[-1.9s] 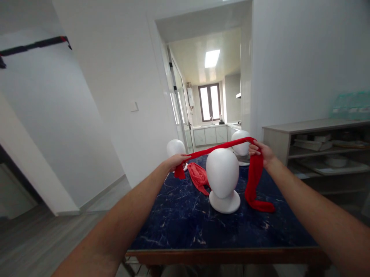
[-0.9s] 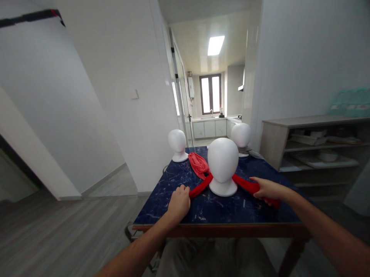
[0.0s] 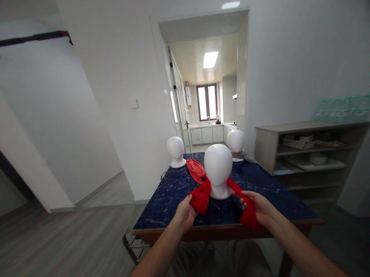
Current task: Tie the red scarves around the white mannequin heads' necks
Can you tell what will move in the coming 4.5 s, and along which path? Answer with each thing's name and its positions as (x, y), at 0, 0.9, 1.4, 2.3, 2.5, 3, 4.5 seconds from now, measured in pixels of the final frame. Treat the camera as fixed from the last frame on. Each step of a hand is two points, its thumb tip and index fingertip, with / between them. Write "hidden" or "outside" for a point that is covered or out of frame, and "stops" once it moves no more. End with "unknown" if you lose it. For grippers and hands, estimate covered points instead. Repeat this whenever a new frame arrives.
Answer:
dark red scarf: (235, 188) (232, 195) (226, 197) (225, 195) (225, 195) (225, 194) (243, 190)
left hand: (193, 195)/(197, 191) (215, 202)/(221, 197) (227, 201)/(229, 194) (220, 195)/(216, 188) (215, 190)/(215, 187) (214, 191)/(213, 187) (220, 204)/(211, 183)
right hand: (240, 194)/(235, 192) (233, 195)/(232, 192) (230, 191)/(230, 191) (228, 193)/(229, 191) (232, 190)/(233, 186) (233, 192)/(231, 188) (270, 194)/(268, 186)

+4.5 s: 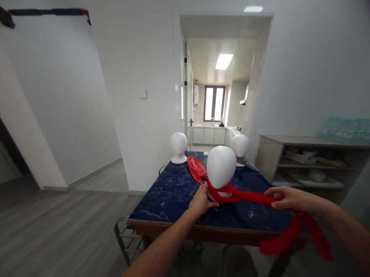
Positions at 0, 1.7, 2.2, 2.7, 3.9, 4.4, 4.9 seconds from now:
white mannequin head: (221, 171) (272, 147) hidden hidden (248, 158) stops
white mannequin head: (179, 147) (179, 147) (179, 147) (179, 147) (180, 146) (177, 145) (201, 157)
dark red scarf: (246, 196) (262, 162) hidden hidden (246, 173) stops
left hand: (218, 207)/(212, 184) (218, 204)/(217, 196) (218, 204)/(216, 196) (217, 202)/(216, 196) (182, 160)/(170, 156) (181, 155)/(171, 154) (206, 173)/(198, 164)
right hand: (272, 204)/(270, 195) (260, 158)/(270, 153) unknown

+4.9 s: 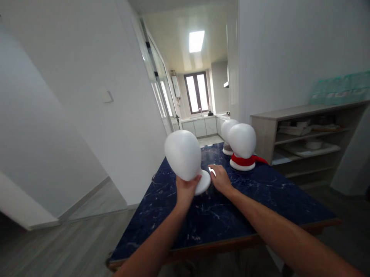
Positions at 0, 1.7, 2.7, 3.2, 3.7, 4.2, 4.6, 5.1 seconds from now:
white mannequin head: (185, 160) (213, 187) stops
coral red scarf: hidden (184, 165) (162, 177) (202, 158) (226, 135) (186, 176) (193, 201) (210, 209)
left hand: (199, 175)/(187, 166) (188, 169)/(188, 170) (150, 126)/(158, 122) (148, 70)/(175, 65) (156, 122)/(170, 124) (164, 171)/(177, 168) (185, 202)/(191, 200) (217, 218)/(221, 215)
right hand: (212, 171)/(208, 167) (233, 180)/(230, 178) (211, 223)/(217, 180) (206, 195)/(207, 184) (247, 141)/(254, 144) (228, 173)/(234, 174) (229, 187)/(232, 187) (226, 189)/(231, 188)

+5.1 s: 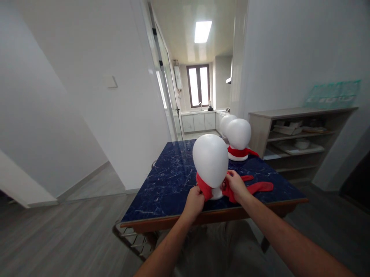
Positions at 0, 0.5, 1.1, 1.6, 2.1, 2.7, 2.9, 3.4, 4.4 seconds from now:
coral red scarf: (205, 189) (207, 190) (211, 196) (210, 194) (212, 191) (210, 193) (211, 192) (211, 194) (218, 192)
left hand: (211, 194)/(214, 192) (210, 193)/(213, 189) (211, 193)/(212, 187) (211, 192)/(212, 185) (210, 191)/(212, 185) (209, 190)/(211, 185) (212, 191)/(212, 181) (213, 191)/(211, 181) (211, 188)/(212, 185)
right hand: (220, 173)/(225, 172) (222, 183)/(225, 183) (216, 188)/(217, 185) (212, 192)/(208, 189) (209, 189)/(212, 179) (218, 192)/(215, 182) (219, 194)/(213, 191) (211, 199)/(211, 188) (224, 192)/(229, 195)

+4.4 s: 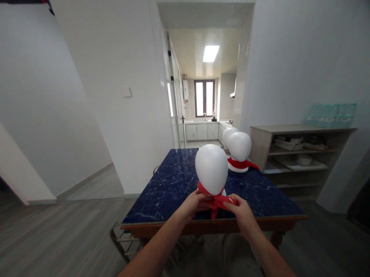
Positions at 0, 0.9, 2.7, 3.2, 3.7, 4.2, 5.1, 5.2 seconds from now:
white mannequin head: (212, 172) (213, 172) hidden (263, 160) (259, 166) stops
coral red scarf: (217, 201) (216, 199) hidden (258, 179) (254, 182) (258, 185) stops
left hand: (211, 196)/(212, 193) (211, 211)/(204, 178) (206, 202)/(206, 182) (207, 200)/(206, 188) (206, 199)/(206, 189) (204, 195)/(204, 185) (176, 179)/(172, 174) (176, 179)/(172, 175)
right hand: (222, 201)/(228, 205) (227, 196)/(228, 202) unknown

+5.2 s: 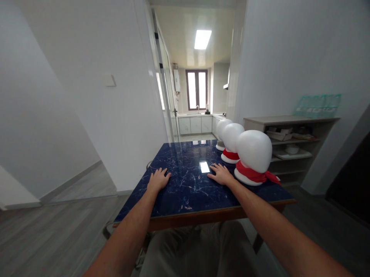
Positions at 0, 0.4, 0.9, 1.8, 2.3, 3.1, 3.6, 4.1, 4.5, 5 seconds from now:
white mannequin head: (254, 156) (254, 156) (254, 156) (254, 156) (254, 156) (254, 156) (252, 156) (214, 147) (193, 153) (193, 152)
coral red scarf: (253, 175) (253, 175) (253, 175) (253, 175) (253, 175) (253, 175) (249, 173) (210, 168) (192, 170) (194, 169)

